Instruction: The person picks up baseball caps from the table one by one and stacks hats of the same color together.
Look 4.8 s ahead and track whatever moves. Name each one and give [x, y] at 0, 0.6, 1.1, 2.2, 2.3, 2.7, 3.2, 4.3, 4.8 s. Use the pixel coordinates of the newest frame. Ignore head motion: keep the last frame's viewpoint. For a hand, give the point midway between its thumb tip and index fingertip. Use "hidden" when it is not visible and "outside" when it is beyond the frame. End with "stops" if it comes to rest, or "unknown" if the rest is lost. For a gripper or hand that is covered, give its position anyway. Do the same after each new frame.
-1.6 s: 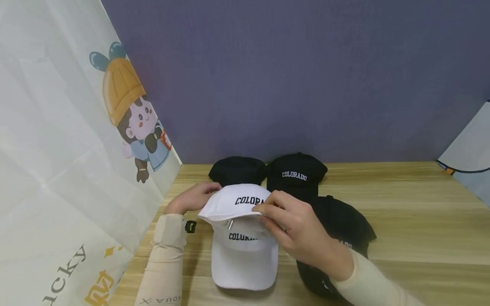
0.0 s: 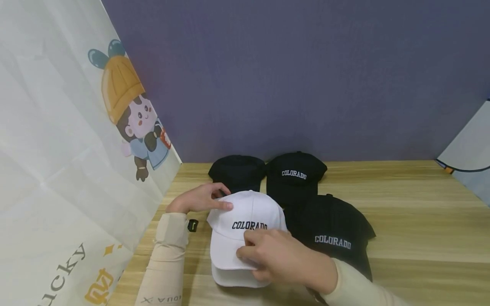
white Colorado baseball cap: [247, 229] [246, 234] [246, 236] [246, 238] stops
left hand: [232, 203] [231, 207] [232, 207] [232, 208] [231, 207] [232, 206] [266, 213] [346, 282] [342, 283]
right hand: [248, 268] [245, 277] [244, 282] [249, 285] [252, 281] [269, 235] [304, 194] [297, 191] [314, 202]

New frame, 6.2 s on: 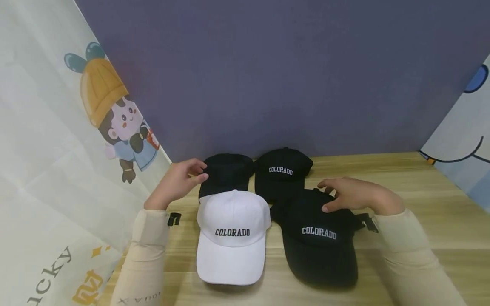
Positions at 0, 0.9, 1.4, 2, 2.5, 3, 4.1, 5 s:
plain black cap: [226, 173] [226, 173] [227, 174] [227, 175] [225, 174] [219, 170] [214, 168] [215, 164]
left hand: [208, 174] [211, 164] [209, 166] [204, 171] [202, 172] [196, 171] [192, 168] [190, 160]

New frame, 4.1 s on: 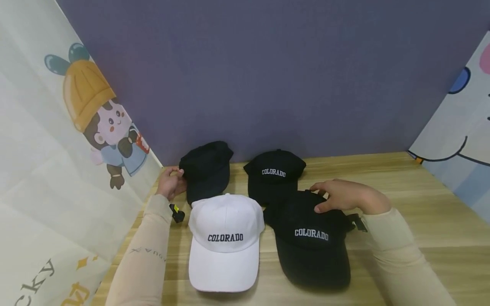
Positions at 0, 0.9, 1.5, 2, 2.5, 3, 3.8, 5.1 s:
plain black cap: [207, 171] [208, 167] [212, 163] [218, 161] [225, 165] [228, 169] [240, 172] [263, 187]
left hand: [183, 172] [181, 163] [185, 156] [190, 153] [196, 155] [200, 157] [210, 160] [230, 169]

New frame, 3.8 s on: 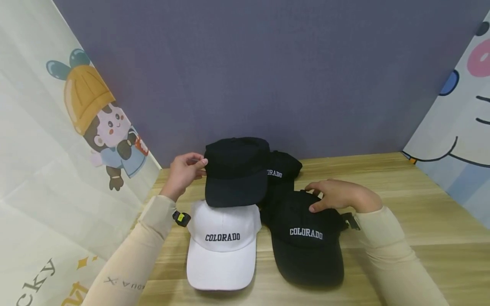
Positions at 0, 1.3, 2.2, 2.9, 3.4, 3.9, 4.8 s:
plain black cap: [237, 173] [259, 187] [279, 202] [290, 211] [295, 218] [304, 221] [308, 230]
left hand: [207, 161] [227, 170] [245, 183] [255, 189] [260, 194] [268, 201] [277, 215]
right hand: [310, 202] [311, 205] [320, 206] unknown

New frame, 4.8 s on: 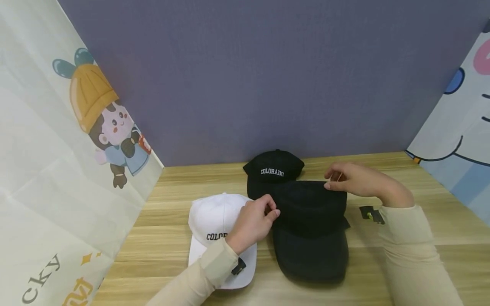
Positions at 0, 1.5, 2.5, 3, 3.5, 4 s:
left hand: [279, 213] [310, 264] [319, 277] [315, 280] stops
right hand: [328, 184] [320, 194] [321, 195] [312, 182] [318, 168] [313, 168]

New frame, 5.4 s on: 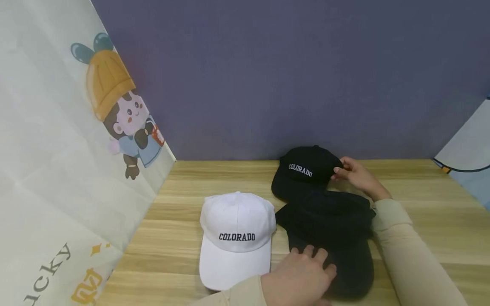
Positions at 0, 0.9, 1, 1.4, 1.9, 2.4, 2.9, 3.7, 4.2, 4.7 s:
black Colorado baseball cap: [303, 173] [329, 164] [331, 164] [336, 160] [352, 155] [364, 144] [363, 141] [363, 148] [359, 163] [349, 170]
left hand: [336, 295] [337, 301] [337, 302] [338, 301] [341, 296] [348, 285] [349, 277] [346, 276] [341, 285] [341, 285]
right hand: [340, 170] [365, 149] [366, 148] [372, 142] [392, 133] [408, 119] [411, 115] [414, 116] [410, 125] [392, 132]

